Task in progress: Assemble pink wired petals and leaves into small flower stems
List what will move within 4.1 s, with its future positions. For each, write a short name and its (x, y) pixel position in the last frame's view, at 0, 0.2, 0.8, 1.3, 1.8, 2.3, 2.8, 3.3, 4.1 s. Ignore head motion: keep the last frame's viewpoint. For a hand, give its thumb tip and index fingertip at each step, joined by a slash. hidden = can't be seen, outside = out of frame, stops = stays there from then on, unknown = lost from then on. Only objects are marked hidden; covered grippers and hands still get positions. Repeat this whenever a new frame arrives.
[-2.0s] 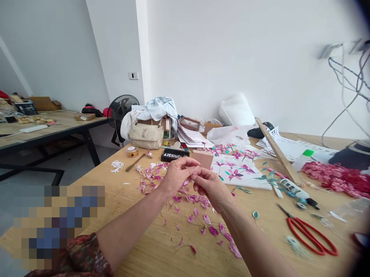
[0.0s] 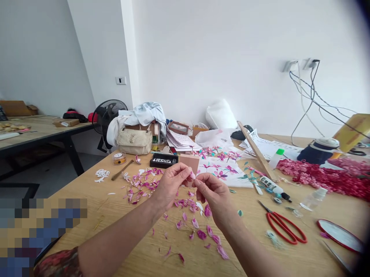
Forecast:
pale pink wired petal: (193, 175) hidden hidden hidden (198, 173) (199, 177) hidden hidden (210, 168)
left hand: (193, 170)/(193, 177) (197, 175)/(194, 182) (195, 176)/(190, 182) (196, 175)/(190, 186) (197, 174)/(193, 187) (199, 178)/(192, 189) (197, 174)/(190, 185) (199, 175)/(192, 186) (212, 166)/(205, 178)
right hand: (195, 178)/(196, 183) (193, 180)/(194, 185) (193, 181)/(199, 188) (195, 179)/(196, 186) (197, 176)/(200, 183) (197, 178)/(202, 189) (194, 181)/(197, 191) (196, 182)/(200, 191) (212, 175)/(214, 185)

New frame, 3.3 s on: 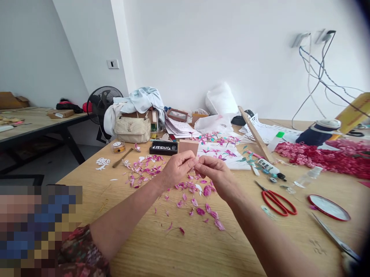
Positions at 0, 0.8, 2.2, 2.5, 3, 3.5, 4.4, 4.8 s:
pale pink wired petal: hidden (210, 150) (238, 192) (243, 202) (250, 218) stops
pale pink wired petal: hidden hidden hidden hidden hidden hidden (222, 177) (232, 178)
left hand: (197, 157)/(191, 168) (211, 148)/(204, 160) (233, 179)/(224, 187) (218, 180)/(212, 184) (203, 175)/(199, 179) (206, 175)/(201, 179) (223, 177)/(223, 182) (232, 177)/(227, 185)
right hand: (195, 164)/(199, 172) (211, 156)/(213, 166) (238, 192)/(243, 203) (249, 220)/(260, 232) (271, 213)/(264, 216) (220, 189)/(220, 192) (223, 178)/(225, 181) (231, 177)/(232, 183)

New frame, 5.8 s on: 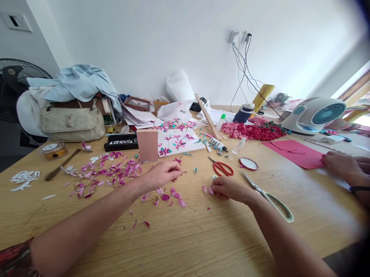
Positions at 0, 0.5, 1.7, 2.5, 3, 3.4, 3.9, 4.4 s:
pale pink wired petal: hidden hidden (186, 159) (173, 157) (173, 157) (174, 157) (201, 158) (215, 194)
left hand: (181, 173)/(180, 177) (168, 164)/(167, 168) (185, 156)/(181, 164) (172, 150)/(166, 161) (174, 156)/(169, 166) (173, 153)/(168, 165) (178, 154)/(176, 166) (181, 167)/(177, 174)
right hand: (215, 189)/(218, 196) (182, 165)/(178, 166) (189, 160)/(186, 166) (174, 155)/(177, 165) (170, 162)/(176, 171) (172, 160)/(176, 169) (198, 161)/(205, 173) (218, 195)/(226, 200)

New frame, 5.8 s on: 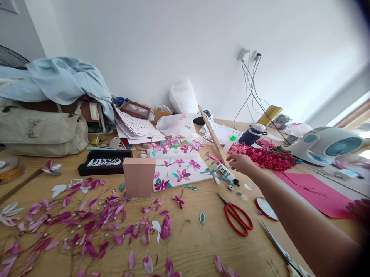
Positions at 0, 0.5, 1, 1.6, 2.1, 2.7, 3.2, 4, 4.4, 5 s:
magenta wired petal: hidden hidden hidden hidden hidden hidden (168, 205) (161, 231) (162, 232) (157, 227)
right hand: (232, 164)/(227, 164) (228, 182)/(224, 181) (221, 199)/(219, 200) (164, 222)/(171, 229) (170, 211)/(165, 209) (165, 211)/(165, 213) (172, 204)/(168, 208) (177, 222)/(169, 214) (166, 227)/(169, 232) (167, 221)/(163, 227)

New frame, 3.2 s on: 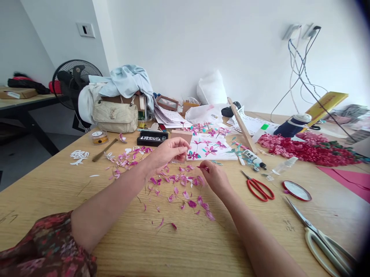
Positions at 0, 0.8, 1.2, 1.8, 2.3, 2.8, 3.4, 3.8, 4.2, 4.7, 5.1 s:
magenta wired petal: (199, 167) (203, 159) (202, 162) (199, 161) (204, 162) (210, 164) (260, 201) (254, 219) stops
left hand: (189, 150)/(190, 149) (203, 159)/(200, 164) (203, 163)/(200, 167) (200, 158)/(194, 168) (205, 164)/(199, 173) (213, 165)/(206, 175) (237, 215)/(240, 215) (204, 181)/(203, 184) (207, 149)/(209, 150) (200, 147)/(202, 150) (204, 165)/(202, 173)
right hand: (202, 167)/(199, 170) (211, 161)/(207, 155) (205, 160)/(206, 167) (205, 160)/(201, 166) (209, 159)/(207, 164) (214, 161)/(213, 167) (259, 202)/(264, 210) (249, 195)/(245, 200) (199, 181)/(196, 181) (208, 164)/(207, 171) (207, 165)/(208, 173)

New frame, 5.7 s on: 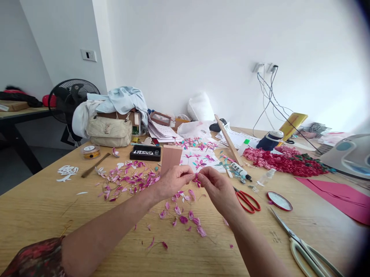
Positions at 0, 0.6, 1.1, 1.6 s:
magenta wired petal: (195, 178) (200, 179) (246, 230) (239, 230)
left hand: (196, 175)/(192, 183) (200, 180)/(199, 187) (211, 194)/(212, 201) (198, 166)/(201, 166)
right hand: (200, 174)/(200, 181) (203, 175)/(204, 180) (248, 227)/(246, 232) (206, 197)/(206, 201)

